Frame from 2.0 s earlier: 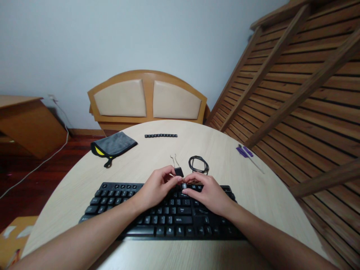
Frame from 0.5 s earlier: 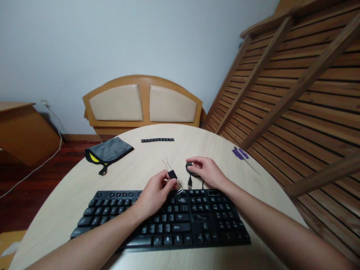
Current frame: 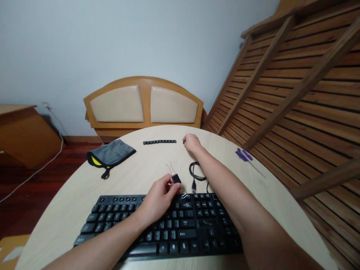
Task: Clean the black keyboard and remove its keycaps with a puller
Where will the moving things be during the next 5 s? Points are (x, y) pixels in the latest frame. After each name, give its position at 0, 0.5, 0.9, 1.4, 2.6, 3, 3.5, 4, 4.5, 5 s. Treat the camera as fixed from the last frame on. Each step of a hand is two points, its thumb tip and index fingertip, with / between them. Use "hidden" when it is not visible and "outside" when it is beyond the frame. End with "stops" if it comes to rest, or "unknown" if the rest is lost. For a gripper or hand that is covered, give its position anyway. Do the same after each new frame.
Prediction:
black wire keycap puller: (176, 179) (176, 179) (176, 179) (176, 179) (182, 186) (187, 191) (181, 182) (181, 184) (181, 185) (177, 183)
left hand: (181, 183)/(178, 189) (181, 183)/(178, 189) (181, 184)/(178, 189) (180, 183)/(178, 189) (186, 191)/(184, 195) (189, 195)/(184, 202) (185, 187)/(184, 192) stops
right hand: (181, 141)/(183, 138) (178, 143)/(179, 140) (177, 143)/(179, 140) (177, 142)/(179, 139) (191, 200)/(187, 197) (191, 199)/(188, 198) (190, 198)/(187, 196) (190, 197)/(186, 191) (190, 194)/(188, 188) (191, 193)/(187, 187)

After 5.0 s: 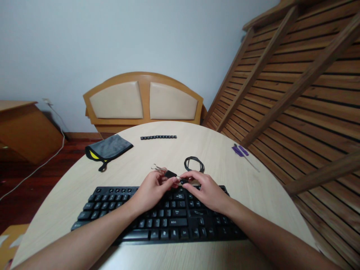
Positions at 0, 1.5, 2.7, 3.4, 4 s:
black keycap: (183, 181) (184, 181) (179, 136) stops
right hand: (184, 184)/(180, 179) (185, 183)/(185, 182) (179, 137)/(181, 135) (178, 136)/(181, 133) (194, 195)/(188, 186)

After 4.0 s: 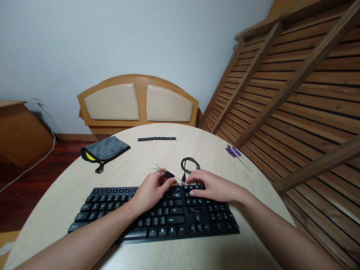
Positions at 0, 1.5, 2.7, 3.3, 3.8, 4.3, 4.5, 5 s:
black wire keycap puller: (169, 175) (171, 176) (178, 186) (177, 183) (172, 177) (171, 176) (171, 180) (166, 178)
black wired keyboard: (154, 214) (144, 213) stops
left hand: (176, 178)/(174, 183) (173, 181)/(171, 188) (177, 190)/(176, 194) (177, 188)/(172, 196) (173, 181)/(170, 188) (175, 182)/(173, 187) (176, 185)/(175, 188) (176, 181)/(173, 187)
right hand: (190, 193)/(185, 185) (178, 198)/(175, 191) (179, 196)/(177, 193) (180, 193)/(176, 190) (177, 193)/(173, 187) (177, 194)/(175, 185) (179, 188)/(177, 183) (180, 191)/(180, 183)

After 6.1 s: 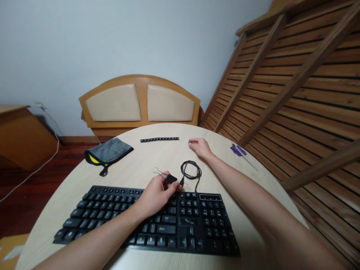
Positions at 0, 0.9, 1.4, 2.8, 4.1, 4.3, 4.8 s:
black wire keycap puller: (172, 179) (171, 179) (171, 179) (171, 180) (181, 185) stops
black keycap: (190, 142) (181, 138) stops
left hand: (180, 182)/(178, 187) (180, 182)/(178, 188) (179, 183)/(178, 188) (182, 184)/(182, 182) (182, 191)/(175, 199) (183, 192)/(177, 201) (185, 192)/(179, 200)
right hand: (187, 141)/(188, 140) (180, 139)/(182, 137) (180, 139)/(182, 136) (187, 193)/(188, 195) (189, 198)/(185, 198) stops

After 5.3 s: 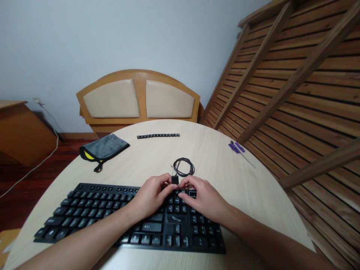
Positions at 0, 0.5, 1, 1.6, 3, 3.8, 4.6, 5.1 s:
black wire keycap puller: (175, 180) (171, 172) (168, 175) (165, 176) (163, 177) (164, 177) (167, 179) (167, 178)
black keycap: hidden hidden (179, 187) (181, 185) (180, 184) (183, 180) (189, 144) (185, 134)
left hand: (177, 185)/(171, 192) (177, 179)/(172, 185) (176, 181)/(174, 182) (178, 181)/(170, 184) (176, 178)/(171, 186) (174, 177)/(171, 184) (176, 182)/(173, 187) (176, 182)/(173, 188)
right hand: (181, 193)/(180, 189) (177, 195)/(175, 191) (179, 191)/(178, 189) (181, 188)/(178, 183) (182, 187)/(183, 188) (186, 181)/(183, 179) (189, 145)/(188, 143) (182, 135)/(184, 132)

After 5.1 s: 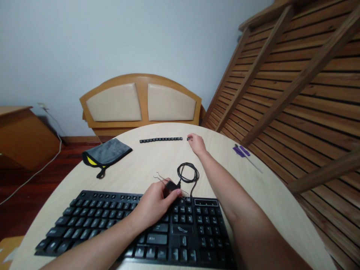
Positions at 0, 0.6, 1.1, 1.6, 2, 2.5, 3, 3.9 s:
black wire keycap puller: (172, 186) (172, 187) (172, 187) (172, 185) (173, 190) (174, 193) (173, 185) (175, 184)
left hand: (181, 190)/(177, 196) (180, 190)/(178, 196) (181, 190)/(178, 196) (180, 190)/(179, 195) (182, 192)/(185, 195) (181, 197)/(182, 199) (179, 192)/(181, 197) (177, 187)/(176, 195)
right hand: (185, 139)/(187, 136) (183, 139)/(184, 136) (182, 139)/(183, 136) (184, 140)/(185, 136) (197, 169)/(195, 161) (187, 214)/(181, 193) (182, 217)/(177, 200) (184, 203)/(179, 203)

